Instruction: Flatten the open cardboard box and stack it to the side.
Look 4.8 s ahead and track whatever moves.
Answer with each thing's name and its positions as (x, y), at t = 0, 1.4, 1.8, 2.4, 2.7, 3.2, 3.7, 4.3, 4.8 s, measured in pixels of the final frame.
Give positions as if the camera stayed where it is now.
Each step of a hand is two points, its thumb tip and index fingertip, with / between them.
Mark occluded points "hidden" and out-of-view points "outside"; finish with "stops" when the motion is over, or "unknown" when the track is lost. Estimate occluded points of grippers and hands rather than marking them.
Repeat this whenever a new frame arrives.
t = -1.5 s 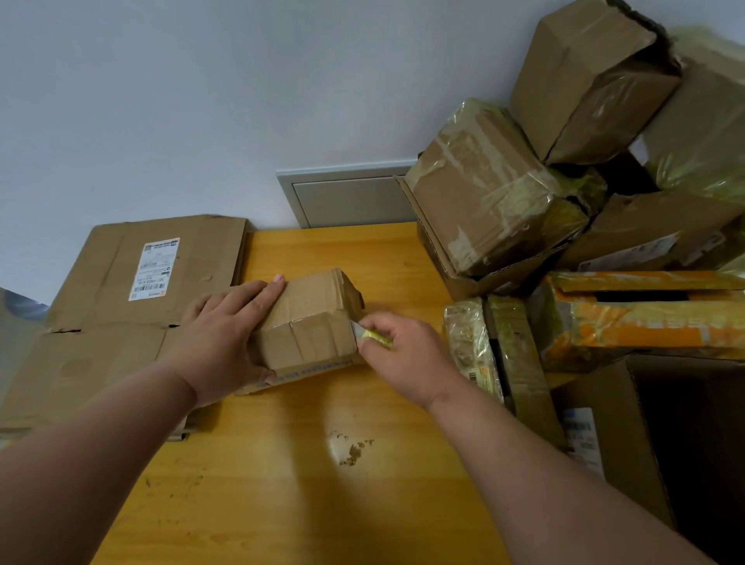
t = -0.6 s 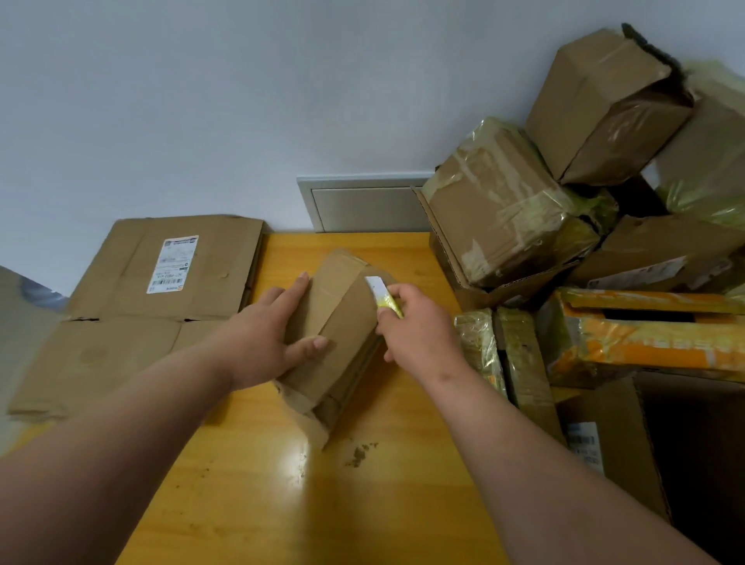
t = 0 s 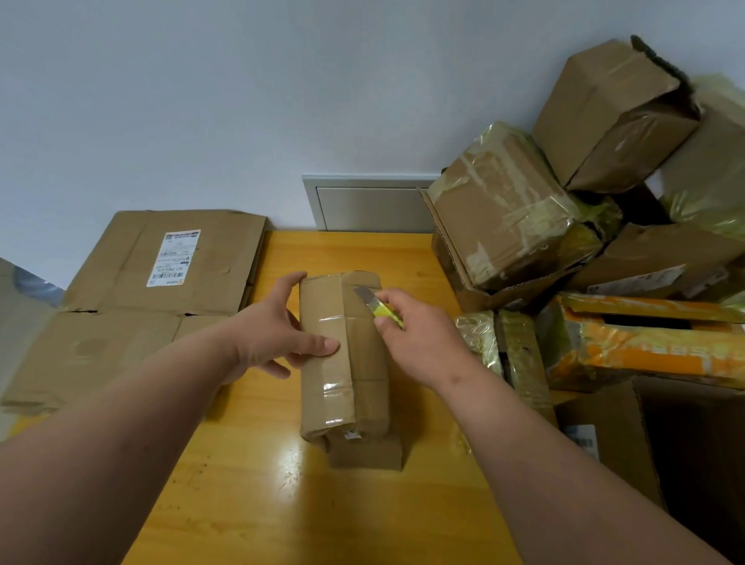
small brown cardboard box with blue lettering: (343, 361) (337, 367) (338, 368) (331, 369) (331, 366) (329, 367) (321, 367) stops
yellow utility knife: (383, 310) (358, 293) (362, 314) (363, 349) (363, 331) (359, 332) (362, 367) (354, 345) (350, 348)
left hand: (340, 351)/(312, 272) (363, 367)/(308, 297) (358, 372)/(305, 294) (348, 369)/(302, 287) (345, 367)/(299, 286) (344, 369)/(302, 291) (333, 368)/(290, 288) stops
right hand: (378, 314)/(370, 292) (365, 300)/(355, 283) (366, 321)/(358, 304) (363, 353)/(359, 320) (358, 333)/(355, 301) (356, 331)/(352, 299) (363, 368)/(356, 345) (349, 344)/(346, 315) (347, 345)/(342, 315)

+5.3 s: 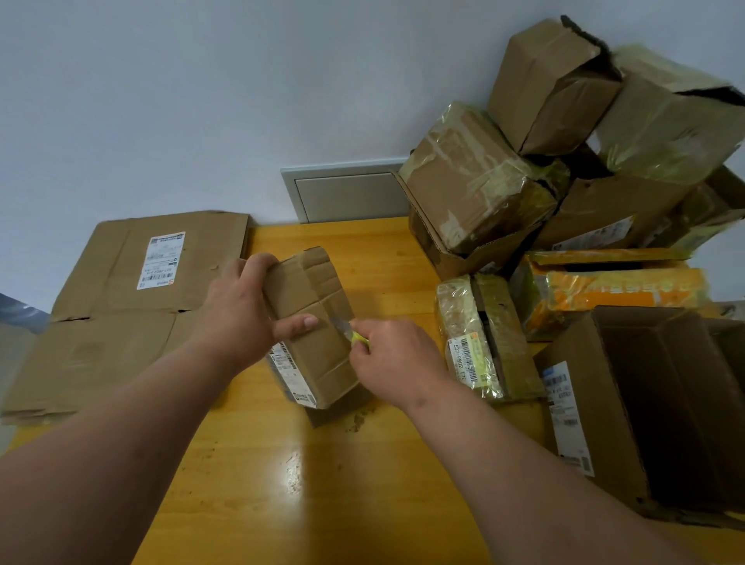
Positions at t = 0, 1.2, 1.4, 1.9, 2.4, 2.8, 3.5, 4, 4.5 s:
small brown cardboard box with blue lettering: (311, 330) (310, 326) (309, 327) (307, 325) (308, 325) (300, 332) (287, 349) (289, 326) (280, 335)
yellow utility knife: (355, 335) (355, 323) (352, 325) (359, 338) (373, 370) (390, 402) (375, 359) (373, 334) (360, 315)
left hand: (317, 320)/(275, 260) (315, 317)/(277, 256) (315, 316)/(276, 255) (314, 311)/(274, 254) (314, 310)/(274, 255) (299, 303)/(251, 264) (297, 364)/(315, 300) (307, 347)/(288, 300) (295, 367)/(288, 298)
right hand: (356, 335)/(346, 310) (349, 323)/(342, 303) (348, 325)/(340, 303) (358, 335)/(347, 320) (371, 368)/(359, 346) (391, 401)/(377, 391) (368, 347)/(372, 330) (369, 325)/(361, 317) (325, 309)/(343, 328)

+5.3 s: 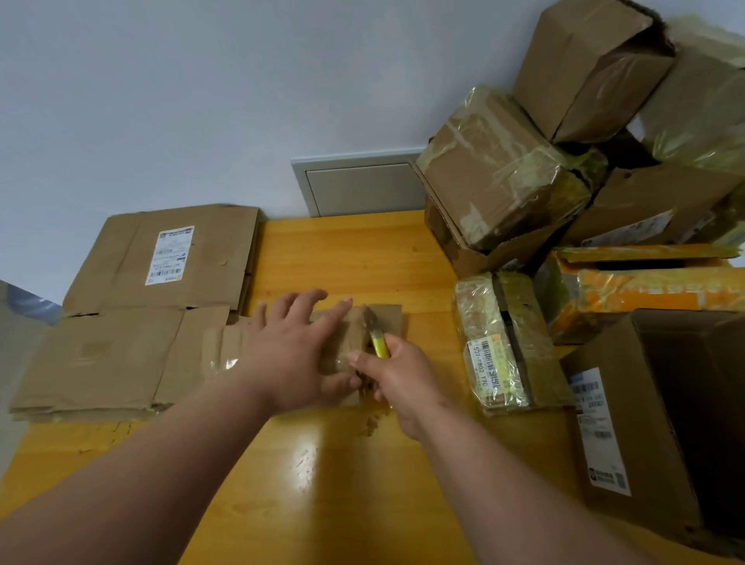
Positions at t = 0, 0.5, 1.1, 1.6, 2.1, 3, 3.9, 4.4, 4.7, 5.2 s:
small brown cardboard box with blue lettering: (303, 355) (314, 342) (310, 329) (311, 326) (302, 326) (308, 324) (304, 328) (290, 325) (281, 331) (277, 332)
yellow utility knife: (378, 343) (378, 337) (379, 323) (372, 318) (390, 310) (378, 297) (380, 337) (387, 306) (331, 296) (279, 321)
left hand: (362, 374)/(350, 295) (349, 343)/(352, 305) (356, 312)/(356, 287) (351, 305)/(346, 285) (341, 327)/(340, 267) (344, 331)/(353, 284) (341, 335)/(351, 286) (286, 338)/(277, 290) (272, 350)/(248, 309) (258, 375)/(253, 320)
right hand: (347, 350)/(352, 347) (341, 359)/(357, 355) (345, 335)/(352, 333) (345, 326)/(353, 336) (352, 319)/(365, 326) (367, 306)/(362, 304) (371, 343)/(366, 338) (386, 314)/(382, 309) (354, 300)/(335, 289) (336, 315)/(308, 312)

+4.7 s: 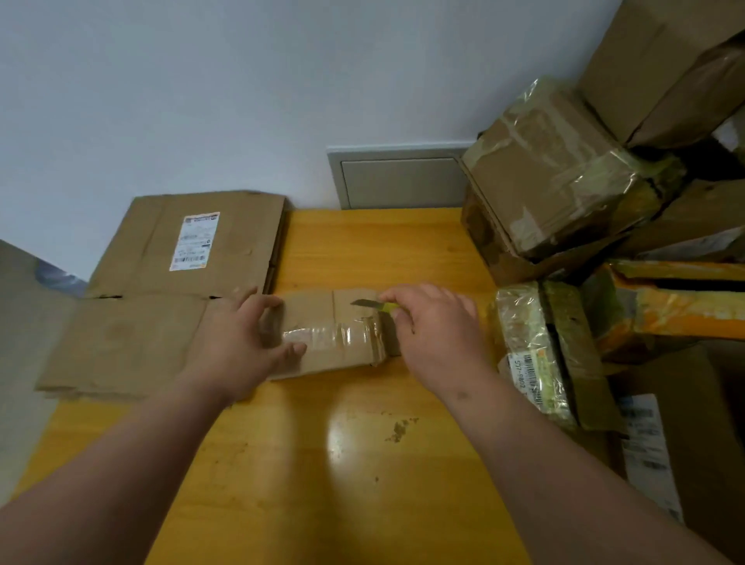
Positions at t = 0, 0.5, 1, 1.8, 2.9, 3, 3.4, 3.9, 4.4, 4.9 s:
small brown cardboard box with blue lettering: (317, 332) (312, 333) (307, 334) (312, 327) (302, 333) (305, 327) (305, 323) (306, 322) (306, 329) (305, 320)
yellow utility knife: (385, 306) (312, 333) (286, 333) (418, 365) (424, 424) stops
left hand: (306, 350)/(281, 306) (290, 375)/(287, 318) (288, 374)/(280, 334) (274, 367)/(275, 354) (265, 346)/(241, 294) (275, 341)/(243, 282) (297, 346)/(247, 263) (291, 349)/(245, 263) (278, 349)/(246, 267) (220, 295)/(190, 221)
right hand: (397, 305)/(376, 293) (375, 319)/(345, 314) (346, 313)/(321, 315) (444, 361)/(440, 342) (345, 271)/(365, 292) (346, 263)/(368, 278) (312, 315)/(362, 262) (361, 319)/(372, 266) (380, 343)/(354, 292) (387, 332)/(351, 275)

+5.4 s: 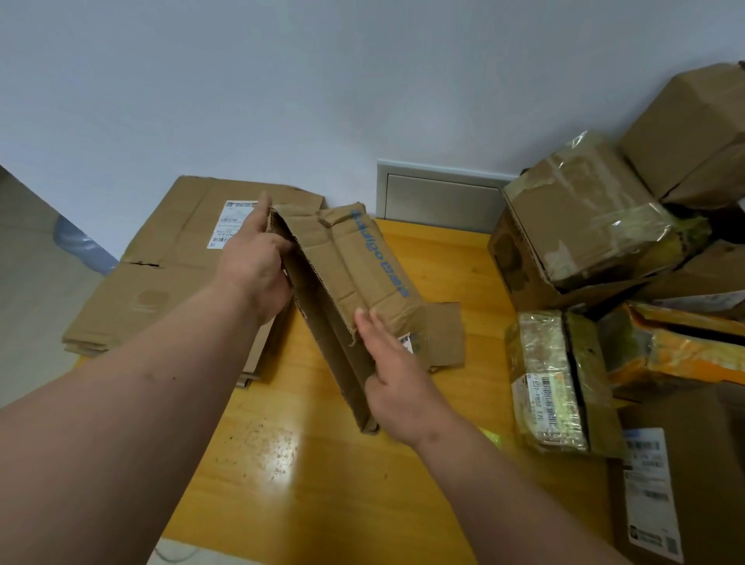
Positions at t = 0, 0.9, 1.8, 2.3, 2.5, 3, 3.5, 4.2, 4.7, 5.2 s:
small brown cardboard box with blue lettering: (355, 303) (376, 321) (372, 319) (369, 317) (371, 315) (374, 311) (371, 315) (371, 317) (373, 320) (374, 323)
left hand: (288, 256)/(271, 198) (340, 292)/(334, 242) (358, 353)/(345, 298) (351, 356)/(347, 318) (352, 341)/(342, 307) (370, 288)/(352, 259) (357, 288)/(349, 264) (366, 369)/(352, 332) (368, 369)/(353, 329) (370, 384)/(348, 315)
right hand: (377, 373)/(357, 306) (355, 358)/(369, 317) (351, 368)/(370, 325) (354, 369)/(359, 333) (359, 367)/(357, 337) (369, 334)/(380, 300) (368, 284)/(374, 258) (371, 332)/(379, 303) (374, 372)/(376, 337) (375, 385)/(378, 350)

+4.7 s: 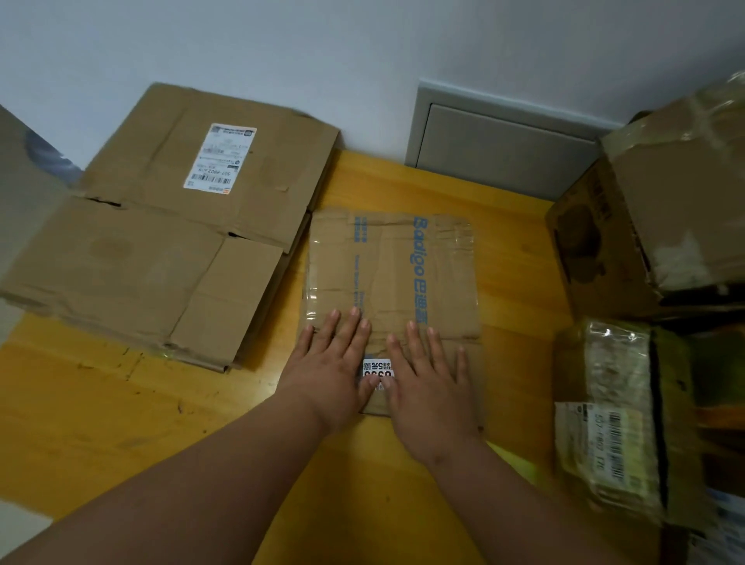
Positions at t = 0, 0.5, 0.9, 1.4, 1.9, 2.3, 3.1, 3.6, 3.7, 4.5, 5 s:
small brown cardboard box with blue lettering: (392, 312) (392, 315) (393, 319) (395, 319) (394, 322) (409, 321) (221, 177) (169, 198) (167, 198) (174, 188) (174, 188)
left hand: (379, 367)/(364, 313) (380, 386)/(359, 293) (384, 367)/(356, 294) (367, 346)/(353, 293) (372, 341)/(358, 287) (362, 326)/(348, 255) (168, 188)/(128, 99) (165, 240)/(155, 186) (166, 239)/(168, 186) (212, 214)/(238, 162) (573, 272)/(624, 182)
right hand: (386, 371)/(392, 326) (385, 390)/(394, 345) (378, 407)/(389, 354) (383, 393)/(392, 342) (421, 343)/(434, 301) (454, 332)/(492, 279) (280, 212)/(330, 136) (213, 223)/(220, 187) (193, 234)/(200, 191) (258, 245)/(273, 204) (692, 310)/(727, 250)

